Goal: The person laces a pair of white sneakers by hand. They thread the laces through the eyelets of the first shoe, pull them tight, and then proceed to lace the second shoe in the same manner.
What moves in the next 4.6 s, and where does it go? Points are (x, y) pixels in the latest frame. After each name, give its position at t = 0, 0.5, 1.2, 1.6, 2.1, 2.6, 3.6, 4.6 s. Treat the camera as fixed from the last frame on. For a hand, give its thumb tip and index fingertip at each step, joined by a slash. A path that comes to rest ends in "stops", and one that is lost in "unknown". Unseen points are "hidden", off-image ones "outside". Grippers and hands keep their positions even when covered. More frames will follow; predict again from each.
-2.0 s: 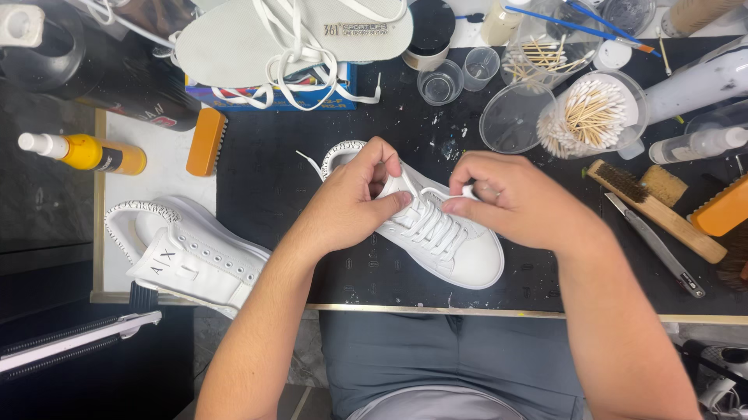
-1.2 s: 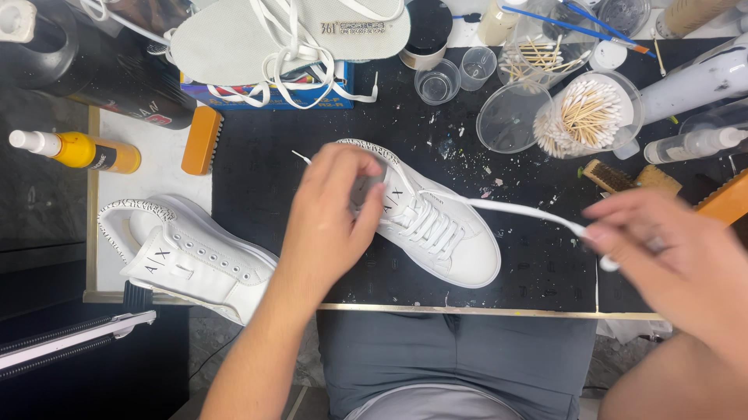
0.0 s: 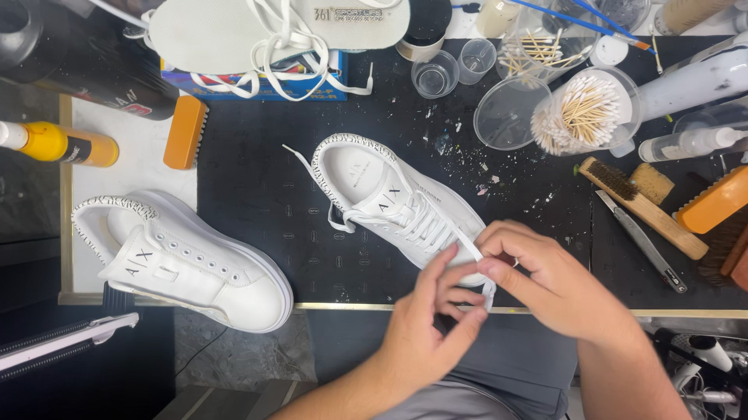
white flat shoelace: (464, 240) (471, 238) (470, 238) (460, 238) (454, 241) (441, 251) (397, 249) (477, 174)
left hand: (477, 314)/(451, 249) (483, 299)/(484, 269) (362, 283)/(367, 269) (337, 284)/(325, 281) (294, 260)/(296, 238) (305, 234)/(303, 221) (392, 237)/(381, 228) (380, 240)/(375, 227)
right hand: (486, 269)/(482, 268) (475, 259)/(498, 228) (523, 216)/(532, 198) (514, 216)/(514, 201) (507, 223)/(508, 206) (479, 242)/(486, 230) (426, 233)/(405, 225) (681, 59)/(650, 78)

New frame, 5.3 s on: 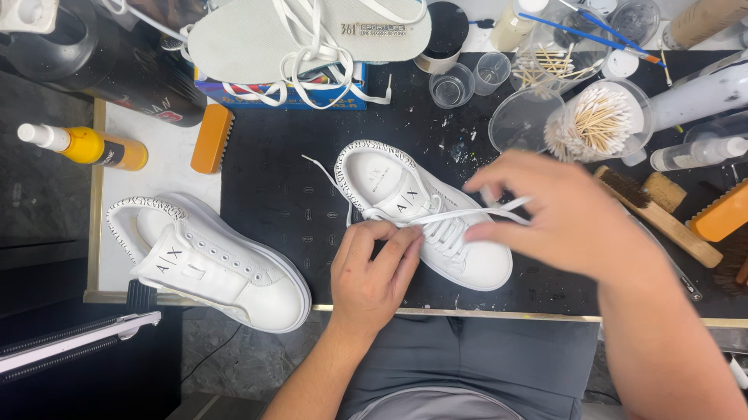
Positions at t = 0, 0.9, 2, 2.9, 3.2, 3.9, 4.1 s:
white flat shoelace: (456, 215) (435, 210) (443, 201) (430, 191) (434, 194) (444, 215) (433, 236)
left hand: (417, 242)/(415, 230) (405, 197)/(390, 183) (426, 176)/(413, 169) (427, 191)/(429, 179) (426, 188)/(430, 183) (407, 209)/(422, 179) (429, 264)/(435, 230)
right hand: (479, 230)/(480, 190) (449, 197)/(449, 186) (471, 176)/(474, 174) (443, 152)/(452, 147) (451, 178)/(454, 173) (498, 204)/(482, 207) (446, 249)/(431, 257)

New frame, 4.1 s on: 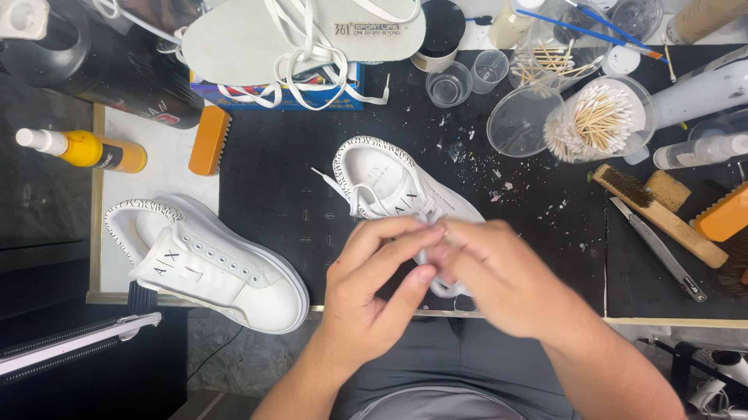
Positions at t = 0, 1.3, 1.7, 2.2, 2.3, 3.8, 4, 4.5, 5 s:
white flat shoelace: (434, 239) (408, 248) (426, 245) (426, 245) (426, 245) (418, 212) (439, 181) (489, 178) (436, 210)
left hand: (429, 268)/(436, 234) (380, 201)/(380, 192) (410, 200)/(405, 195) (413, 195)/(408, 189) (416, 192)/(410, 189) (406, 194)/(390, 178) (380, 193)/(380, 187) (375, 204)/(379, 188) (416, 200)/(415, 186)
right hand: (448, 251)/(433, 260) (446, 189)/(435, 179) (441, 189)/(432, 180) (435, 192)/(427, 180) (434, 193)/(426, 182) (469, 161)/(464, 158) (562, 125)/(551, 118) (736, 108)/(714, 102) (437, 198)/(435, 182)

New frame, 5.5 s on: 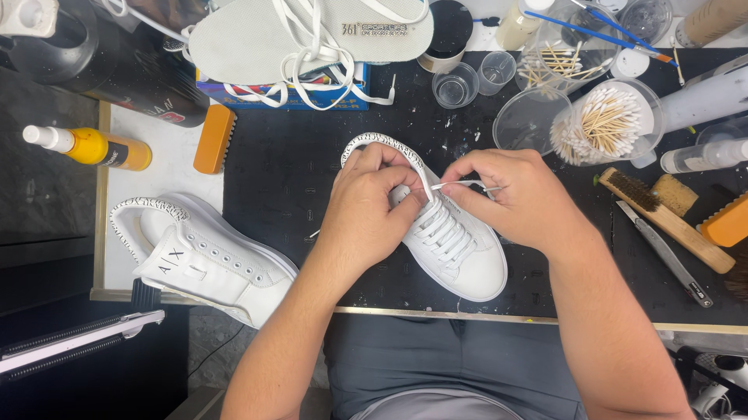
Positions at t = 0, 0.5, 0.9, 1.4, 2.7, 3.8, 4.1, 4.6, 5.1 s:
white flat shoelace: (441, 204) (444, 203) (442, 214) (419, 249) (424, 186) (406, 191) (407, 186) (414, 182) (419, 198)
left hand: (420, 195)/(416, 187) (400, 215)/(403, 191) (423, 297)/(426, 279) (388, 237)/(381, 224) (381, 212)/(385, 203) (396, 218)/(388, 218) (397, 218)/(391, 221) (398, 219)/(390, 212) (409, 222)/(412, 208)
right hand: (448, 194)/(451, 180) (455, 219)/(460, 193) (399, 297)/(414, 217) (435, 212)/(425, 200) (494, 90)/(491, 105) (480, 96)/(467, 97) (496, 88)/(485, 89) (531, 78)/(519, 79) (431, 158)/(435, 135)

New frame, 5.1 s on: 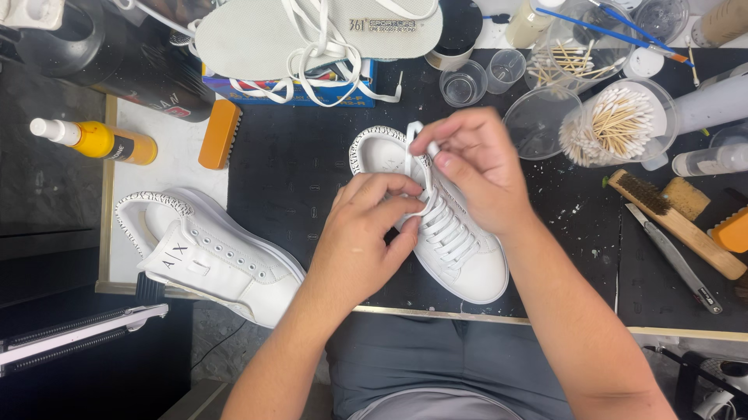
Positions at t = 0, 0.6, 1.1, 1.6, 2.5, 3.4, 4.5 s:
left hand: (416, 223)/(420, 208) (401, 219)/(393, 206) (399, 190)/(402, 178) (393, 192)/(406, 177) (412, 194)/(405, 160) (419, 186)/(414, 174) (407, 185)/(387, 181)
right hand: (440, 158)/(445, 135) (428, 166)/(416, 143) (427, 150)/(432, 141) (433, 144)/(438, 137) (415, 150)/(421, 126) (454, 229)/(458, 174) (409, 178)/(412, 169)

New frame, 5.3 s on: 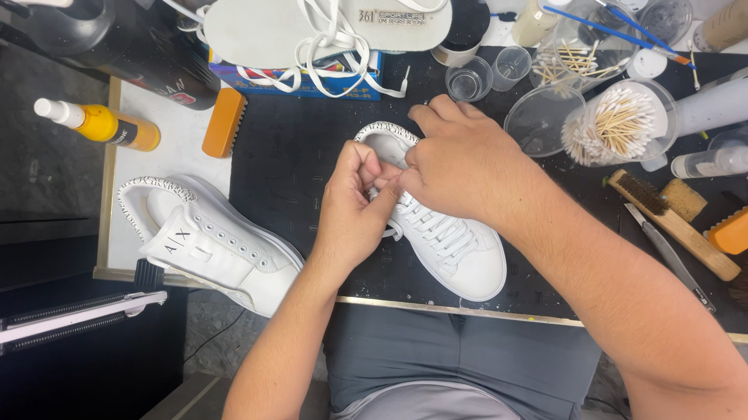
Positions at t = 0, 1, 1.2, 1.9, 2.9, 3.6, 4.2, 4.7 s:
left hand: (402, 176)/(379, 170) (396, 196)/(386, 185) (379, 198)/(380, 187) (393, 179)/(389, 177) (405, 166)/(407, 144) (396, 189)/(396, 178) (405, 176)/(417, 171) (402, 185)/(403, 184)
right hand: (409, 179)/(426, 170) (412, 192)/(417, 179) (408, 196)/(409, 194) (413, 194)/(412, 190) (441, 194)/(429, 178) (415, 196)/(404, 189) (417, 203)/(406, 196) (443, 210)/(429, 196)

